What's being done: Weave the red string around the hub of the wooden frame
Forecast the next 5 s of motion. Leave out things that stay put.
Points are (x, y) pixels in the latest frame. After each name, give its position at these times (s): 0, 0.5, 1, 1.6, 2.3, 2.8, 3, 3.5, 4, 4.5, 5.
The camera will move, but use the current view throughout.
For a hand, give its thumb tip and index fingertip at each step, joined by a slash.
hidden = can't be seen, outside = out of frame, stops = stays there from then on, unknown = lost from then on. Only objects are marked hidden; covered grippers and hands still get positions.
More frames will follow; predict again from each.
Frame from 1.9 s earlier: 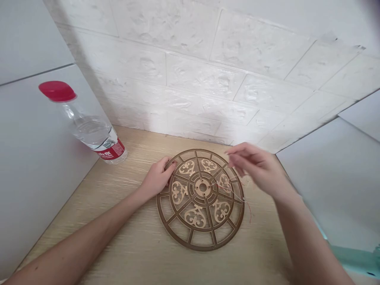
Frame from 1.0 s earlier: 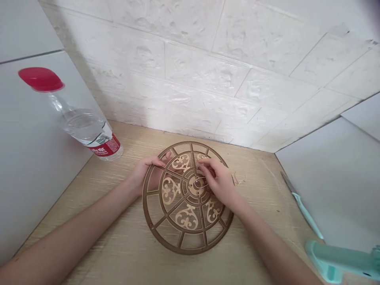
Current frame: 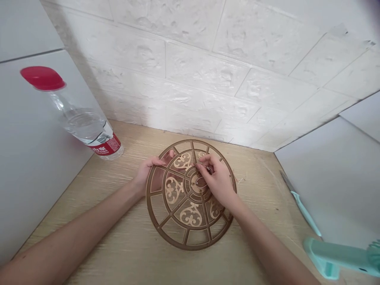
round carved wooden frame: (195, 188) (198, 192) (198, 193) (197, 195) (198, 189) (196, 193) (193, 197) (190, 204) stops
thin red string: (202, 179) (205, 181) (204, 181) (203, 184) (222, 187) (221, 190) (213, 189) (195, 201) (200, 191) (198, 192) (197, 194)
left hand: (165, 165)/(171, 156) (170, 165)/(173, 160) (171, 165)/(174, 160) (171, 165)/(176, 160) (170, 161)/(175, 155) (177, 161)/(172, 161) (178, 165)/(174, 155) (183, 171)/(176, 157) stops
right hand: (199, 166)/(200, 164) (204, 167)/(206, 163) (204, 168)/(204, 166) (204, 171)/(200, 175) (224, 159)/(228, 148) (218, 160)/(221, 154) (213, 164)/(212, 159) (188, 186)/(188, 170) (203, 180)/(190, 174) (198, 185)/(189, 180) (195, 186)/(189, 182)

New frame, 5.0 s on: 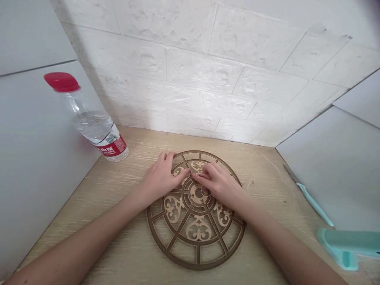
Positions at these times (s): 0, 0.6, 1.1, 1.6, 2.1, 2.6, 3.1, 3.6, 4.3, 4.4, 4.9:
round carved wooden frame: (198, 199) (197, 199) (197, 197) (200, 199) (201, 202) (200, 201) (199, 199) (199, 197) (196, 192) stops
thin red string: (203, 188) (202, 190) (204, 183) (205, 181) (206, 184) (205, 189) (204, 188) (203, 187) (211, 189) stops
left hand: (189, 169)/(177, 154) (186, 168)/(177, 154) (190, 171)/(175, 153) (193, 174)/(178, 154) (194, 175)/(180, 154) (192, 176)/(176, 155) (191, 174)/(176, 153) (194, 172)/(173, 152) (191, 169)/(170, 149) stops
right hand: (201, 180)/(194, 178) (202, 181)/(190, 175) (205, 172)/(198, 170) (206, 169)/(201, 168) (206, 170)/(198, 170) (208, 178)/(198, 179) (206, 181)/(197, 180) (208, 180)/(199, 179) (208, 170)/(209, 160) (208, 169)/(214, 151) (209, 169)/(217, 147)

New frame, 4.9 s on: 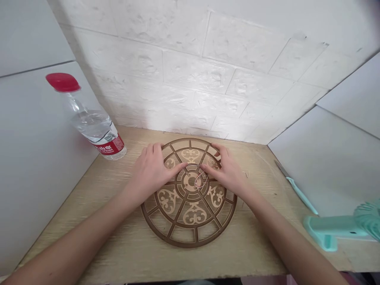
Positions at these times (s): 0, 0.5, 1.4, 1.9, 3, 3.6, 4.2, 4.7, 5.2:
round carved wooden frame: (191, 186) (190, 197) (190, 194) (191, 195) (190, 195) (191, 194) (191, 194) (190, 192) (191, 195)
thin red string: (205, 181) (202, 188) (197, 177) (198, 179) (197, 186) (197, 172) stops
left hand: (186, 163)/(165, 147) (189, 171)/(175, 148) (188, 167)/(170, 148) stops
right hand: (204, 165)/(212, 145) (198, 174)/(200, 153) (203, 171)/(198, 171) (203, 170)/(196, 173) (196, 182)/(194, 177) (202, 173)/(196, 173) (203, 178)/(192, 174) (199, 180)/(193, 172) (204, 175)/(194, 171)

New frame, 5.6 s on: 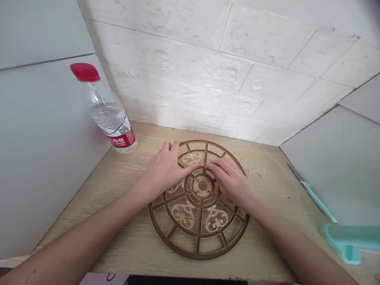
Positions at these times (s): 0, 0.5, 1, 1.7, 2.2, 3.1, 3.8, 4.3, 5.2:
thin red string: (207, 173) (204, 170) (204, 170) (204, 165) (203, 165) (206, 166) (203, 167) (205, 170) (204, 172)
left hand: (199, 164)/(182, 143) (200, 163)/(182, 143) (199, 162)/(180, 142) (198, 159)/(178, 139) (198, 160)/(176, 140) (198, 160)/(171, 140) (197, 159)/(170, 139) (199, 163)/(173, 142) (199, 162)/(173, 142)
right hand: (216, 172)/(204, 169) (212, 174)/(205, 167) (209, 178)/(204, 173) (213, 175)/(205, 164) (215, 172)/(203, 165) (216, 166)/(206, 156) (210, 172)/(203, 164) (213, 174)/(203, 167) (215, 175)/(204, 166)

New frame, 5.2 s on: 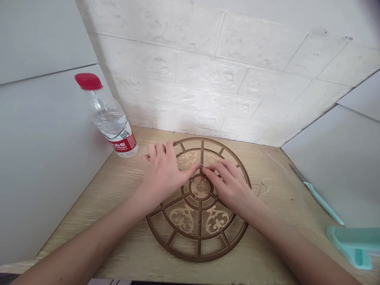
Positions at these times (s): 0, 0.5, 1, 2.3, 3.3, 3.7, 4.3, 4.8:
round carved wooden frame: (200, 191) (200, 191) (200, 191) (205, 199) (200, 204) (198, 199) (198, 204) (198, 204)
thin red string: (204, 174) (204, 174) (207, 169) (207, 175) (207, 179) (210, 181) (210, 184) (213, 182)
left hand: (199, 164)/(173, 145) (200, 166)/(173, 145) (199, 165)/(173, 144) (197, 164)/(178, 146) (202, 172)/(182, 145) (199, 168)/(181, 144) (201, 173)/(184, 151) (203, 176)/(186, 151)
right hand: (215, 177)/(204, 168) (214, 178)/(203, 170) (215, 168)/(218, 153) (209, 172)/(219, 148) (214, 170)/(210, 159) (215, 183)/(216, 181) (218, 190)/(215, 193) (222, 184)/(218, 186)

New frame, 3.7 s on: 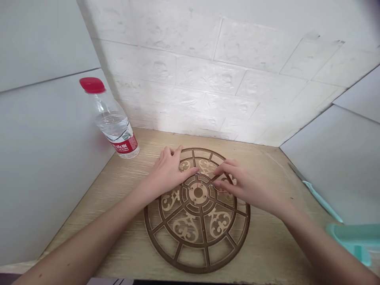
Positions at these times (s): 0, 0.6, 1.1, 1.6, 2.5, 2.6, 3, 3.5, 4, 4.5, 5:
round carved wooden frame: (198, 199) (199, 204) (199, 204) (200, 203) (202, 191) stops
thin red string: (211, 180) (211, 184) (214, 182) (219, 180) (219, 173) stops
left hand: (199, 168)/(181, 145) (201, 173)/(185, 152) (203, 176)/(186, 152) (204, 175)/(188, 150) (202, 165)/(180, 142) (203, 165)/(180, 142) (203, 165)/(181, 142) (203, 165)/(181, 143) (203, 165)/(181, 142) stops
right hand: (216, 182)/(216, 180) (218, 189)/(216, 192) (222, 184)/(218, 185) (226, 180)/(224, 183) (226, 171)/(224, 180) (224, 171)/(223, 178) (221, 172)/(218, 174) (221, 173)/(220, 177) (222, 175)/(222, 180) (222, 175)/(223, 181) (222, 175)/(226, 183)

